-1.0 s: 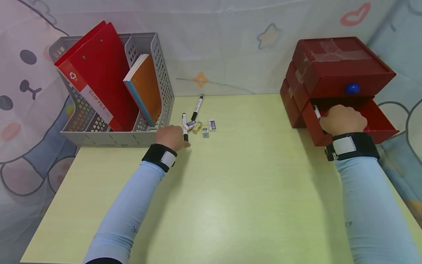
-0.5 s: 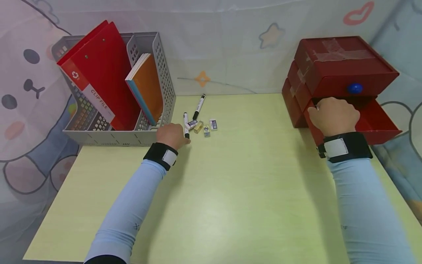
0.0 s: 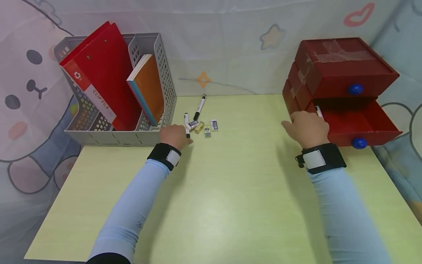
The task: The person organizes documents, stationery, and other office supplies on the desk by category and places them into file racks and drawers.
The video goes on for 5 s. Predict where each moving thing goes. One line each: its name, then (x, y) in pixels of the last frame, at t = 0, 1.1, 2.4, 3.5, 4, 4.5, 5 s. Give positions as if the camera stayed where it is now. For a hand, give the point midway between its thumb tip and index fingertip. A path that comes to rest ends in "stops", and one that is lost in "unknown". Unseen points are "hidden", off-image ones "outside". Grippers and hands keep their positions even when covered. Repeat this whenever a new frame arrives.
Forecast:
white marker with black cap: (187, 125) (188, 121) (231, 144) (257, 127) (308, 109) (345, 117) (335, 117)
left hand: (194, 141) (193, 137) (221, 144) (206, 141) (207, 140) (206, 146) (203, 146)
right hand: (286, 125) (265, 144) (245, 146) (269, 136) (315, 124) (349, 131) (339, 126)

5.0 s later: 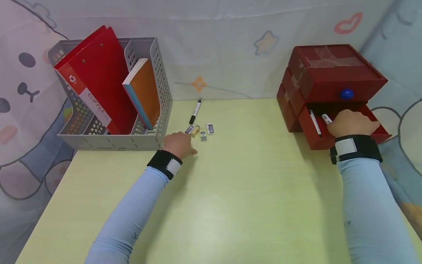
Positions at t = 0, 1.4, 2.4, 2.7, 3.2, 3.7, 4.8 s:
white marker with black cap: (328, 120) hidden (321, 126) stops
white marker with black cap: (196, 111) (196, 111) (196, 111) (196, 110) (196, 111) (198, 113) (208, 119)
left hand: (199, 149) (195, 148) (199, 130) (203, 127) (200, 129) (197, 128) (200, 128)
right hand: (331, 129) (307, 122) (255, 149) (253, 150) (251, 151) (254, 152) (253, 148)

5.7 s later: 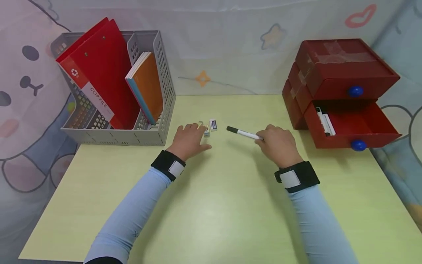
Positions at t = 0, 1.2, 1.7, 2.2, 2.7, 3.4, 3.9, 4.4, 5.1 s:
white marker with black cap: (245, 133) (341, 120) (331, 123) (331, 123) (331, 123) (331, 123) hidden hidden hidden
red drawer with blue knob: (352, 126) (352, 126) (352, 126) (352, 126) (351, 125) (350, 121) (339, 112) (337, 108) (337, 108)
left hand: (214, 138) (204, 151) (204, 151) (204, 151) (204, 151) (205, 152) (202, 153) stops
right hand: (259, 140) (345, 128) (350, 124) (364, 140) (351, 149) (351, 140) (336, 121) (329, 119) (326, 133)

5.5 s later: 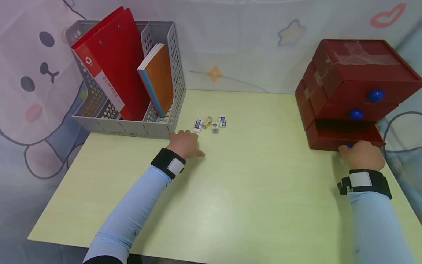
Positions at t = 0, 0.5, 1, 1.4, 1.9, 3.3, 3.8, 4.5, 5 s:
red drawer with blue knob: (345, 136) (350, 145) stops
white eraser with blue label: (198, 125) (198, 125) (198, 125) (198, 125) (199, 123) (235, 157) (243, 158) (304, 137) (330, 135)
left hand: (206, 148) (206, 148) (204, 146) (203, 140) (205, 135) (232, 154) (240, 158) (214, 147) (208, 147)
right hand: (341, 153) (352, 169) (353, 165) (302, 142) (271, 151) (246, 157) (246, 161) (302, 142) (330, 142)

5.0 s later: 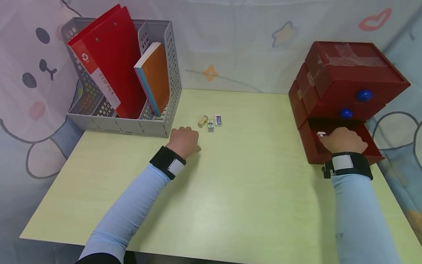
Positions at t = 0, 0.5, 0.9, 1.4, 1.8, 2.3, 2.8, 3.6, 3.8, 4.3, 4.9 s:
yellow eraser: (202, 121) (202, 121) (202, 121) (202, 121) (202, 121) (202, 121) (205, 120) (214, 138) (229, 153) (237, 155) (288, 135)
left hand: (204, 145) (202, 145) (201, 143) (200, 141) (201, 137) (206, 131) (205, 126) (212, 138) (228, 149) (237, 153) (206, 147)
right hand: (322, 141) (316, 147) (315, 148) (311, 140) (287, 136) (269, 145) (267, 147) (259, 148) (249, 148) (243, 156) (289, 137)

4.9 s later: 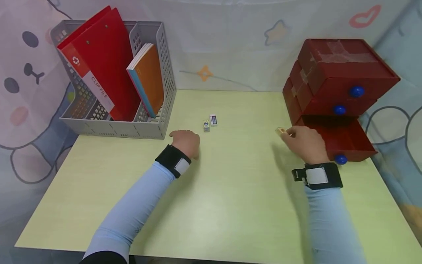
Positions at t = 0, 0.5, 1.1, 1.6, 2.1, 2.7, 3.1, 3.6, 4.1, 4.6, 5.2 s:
yellow eraser: (282, 133) (321, 135) (312, 142) stops
small grey-green patterned eraser: (206, 126) (206, 126) (206, 126) (206, 126) (206, 126) (206, 126) (206, 126) (206, 129) (214, 139) (237, 150) (248, 146)
left hand: (202, 148) (201, 146) (202, 146) (200, 145) (203, 140) (208, 133) (212, 126) (209, 129) (217, 137) (238, 149) (238, 147)
right hand: (283, 135) (322, 137) (310, 145) (310, 145) (311, 139) (281, 134) (272, 142) (269, 143) (264, 143) (248, 145) (253, 151)

